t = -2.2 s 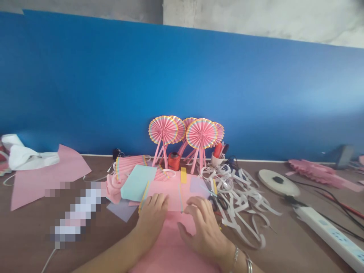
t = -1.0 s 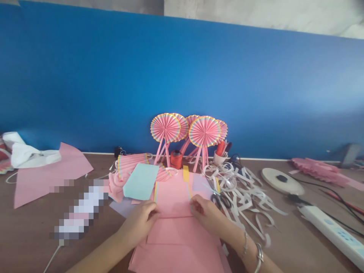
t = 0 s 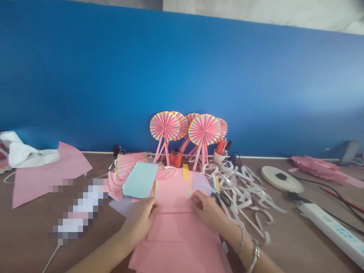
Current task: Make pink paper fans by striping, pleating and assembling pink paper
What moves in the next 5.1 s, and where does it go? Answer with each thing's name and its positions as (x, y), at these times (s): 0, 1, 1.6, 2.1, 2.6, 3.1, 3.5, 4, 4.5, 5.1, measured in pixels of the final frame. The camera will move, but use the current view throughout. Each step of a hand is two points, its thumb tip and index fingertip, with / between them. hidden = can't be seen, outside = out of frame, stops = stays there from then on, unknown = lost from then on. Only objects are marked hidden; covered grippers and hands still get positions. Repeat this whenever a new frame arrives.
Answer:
pink paper sheet with striped edges: (173, 196) (173, 196) (173, 196) (173, 196) (176, 185) (177, 182) (173, 196) stops
left hand: (157, 207)/(157, 212) (154, 208)/(156, 213) (154, 210)/(157, 212) (156, 212)/(165, 212) (158, 206)/(165, 206) (165, 190)/(173, 183) (171, 209)/(173, 212) (160, 209)/(163, 217) (158, 205)/(161, 209) (157, 206)/(161, 210)
right hand: (196, 207)/(192, 203) (196, 207)/(192, 204) (197, 207)/(192, 204) (193, 214)/(188, 217) (197, 202)/(187, 201) (196, 212)/(185, 207) (189, 210)/(186, 214) (195, 210)/(190, 213) (195, 206)/(194, 212) (195, 208)/(194, 211)

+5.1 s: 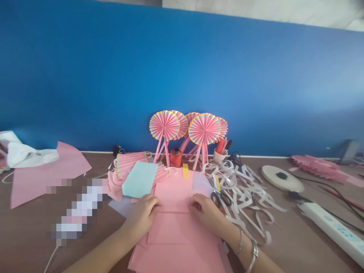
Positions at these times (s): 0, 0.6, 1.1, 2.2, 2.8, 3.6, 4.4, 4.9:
pink paper sheet with striped edges: (173, 198) (173, 198) (173, 197) (165, 193) (173, 202) (171, 199) stops
left hand: (157, 206)/(161, 210) (160, 210)/(175, 205) (148, 205)/(161, 204) (160, 205)/(171, 194) (159, 213)/(160, 222) (154, 206)/(159, 209) stops
right hand: (195, 208)/(195, 211) (192, 210)/(181, 208) (198, 214)/(188, 213) (185, 217)/(178, 206) (194, 212)/(192, 217) (193, 205)/(190, 206) stops

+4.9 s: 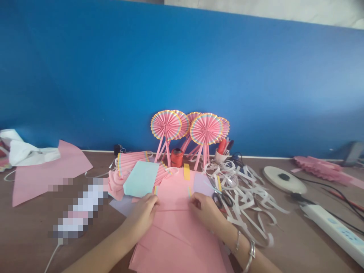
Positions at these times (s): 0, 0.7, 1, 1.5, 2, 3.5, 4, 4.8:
pink paper sheet with striped edges: (173, 198) (172, 198) (172, 198) (173, 186) (168, 189) (173, 200) stops
left hand: (154, 205)/(159, 208) (154, 206)/(165, 203) (160, 210)/(167, 210) (153, 203)/(162, 207) (157, 199)/(165, 190) (156, 203)/(160, 206) (156, 203)/(159, 206) (154, 203)/(161, 204)
right hand: (194, 206)/(192, 209) (194, 205)/(187, 202) (194, 211)/(185, 213) (196, 203)/(188, 202) (194, 217)/(184, 215) (194, 204)/(193, 208) (194, 205)/(194, 209) (196, 207)/(190, 208)

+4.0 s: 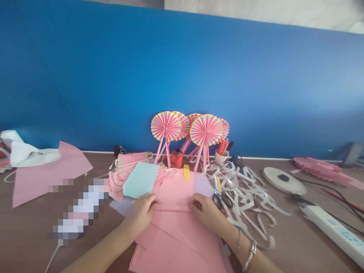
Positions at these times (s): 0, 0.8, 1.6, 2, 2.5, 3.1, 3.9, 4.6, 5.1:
pink paper sheet with striped edges: (173, 201) (174, 202) (172, 201) (176, 197) (180, 193) (167, 181) (175, 202) (173, 207) (174, 207)
left hand: (156, 204)/(159, 207) (154, 204)/(161, 205) (142, 202)/(150, 209) (140, 212)/(159, 196) (146, 209)/(155, 210) (166, 183)/(167, 197) (168, 208)/(169, 212) (157, 212)/(162, 218) (159, 208)/(163, 213)
right hand: (194, 206)/(194, 210) (196, 208)/(190, 209) (200, 214)/(188, 211) (200, 206)/(192, 204) (201, 201)/(197, 196) (184, 207)/(180, 194) (187, 209)/(186, 214) (196, 212)/(189, 216) (193, 213)/(192, 215)

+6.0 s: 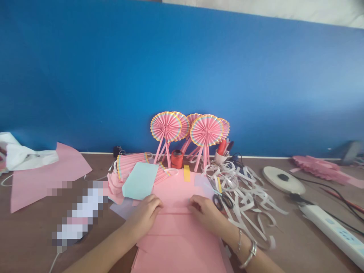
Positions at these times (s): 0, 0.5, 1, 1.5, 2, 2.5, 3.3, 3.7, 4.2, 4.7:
pink paper sheet with striped edges: (175, 208) (174, 207) (175, 208) (175, 208) (173, 209) (166, 196) (176, 211) (176, 210) stops
left hand: (159, 207)/(162, 211) (158, 207)/(162, 212) (155, 209)/(164, 213) (166, 215)/(176, 212) (150, 202)/(151, 213) (172, 206)/(171, 212) (163, 213)/(164, 221) (161, 212)/(163, 219) (159, 205)/(165, 208) (159, 205)/(165, 207)
right hand: (194, 208)/(193, 212) (193, 207)/(192, 211) (193, 208)/(191, 210) (189, 214)/(180, 215) (196, 216)/(186, 218) (187, 213)/(177, 211) (189, 214)/(187, 220) (197, 213)/(189, 214) (194, 207)/(188, 212) (195, 207)/(191, 210)

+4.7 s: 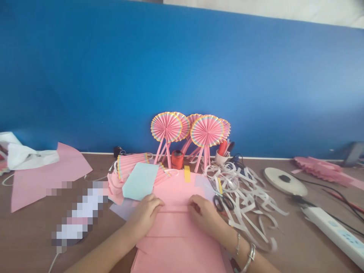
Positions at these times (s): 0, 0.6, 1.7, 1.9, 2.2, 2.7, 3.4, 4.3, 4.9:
pink paper sheet with striped edges: (176, 209) (176, 209) (176, 187) (167, 197) (165, 197) (176, 212) (175, 212) (175, 209) (172, 210)
left hand: (159, 205)/(165, 208) (157, 206)/(163, 212) (152, 204)/(161, 208) (171, 205)/(173, 206) (159, 202)/(165, 196) (162, 216)/(165, 222) (155, 212)/(164, 215) (154, 211)/(166, 209) (149, 204)/(152, 215)
right hand: (196, 208)/(191, 211) (194, 209)/(190, 211) (195, 204)/(187, 201) (189, 213)/(180, 209) (192, 215)/(185, 210) (190, 213)/(186, 218) (194, 213)/(183, 213) (194, 209)/(191, 211) (193, 216)/(182, 216)

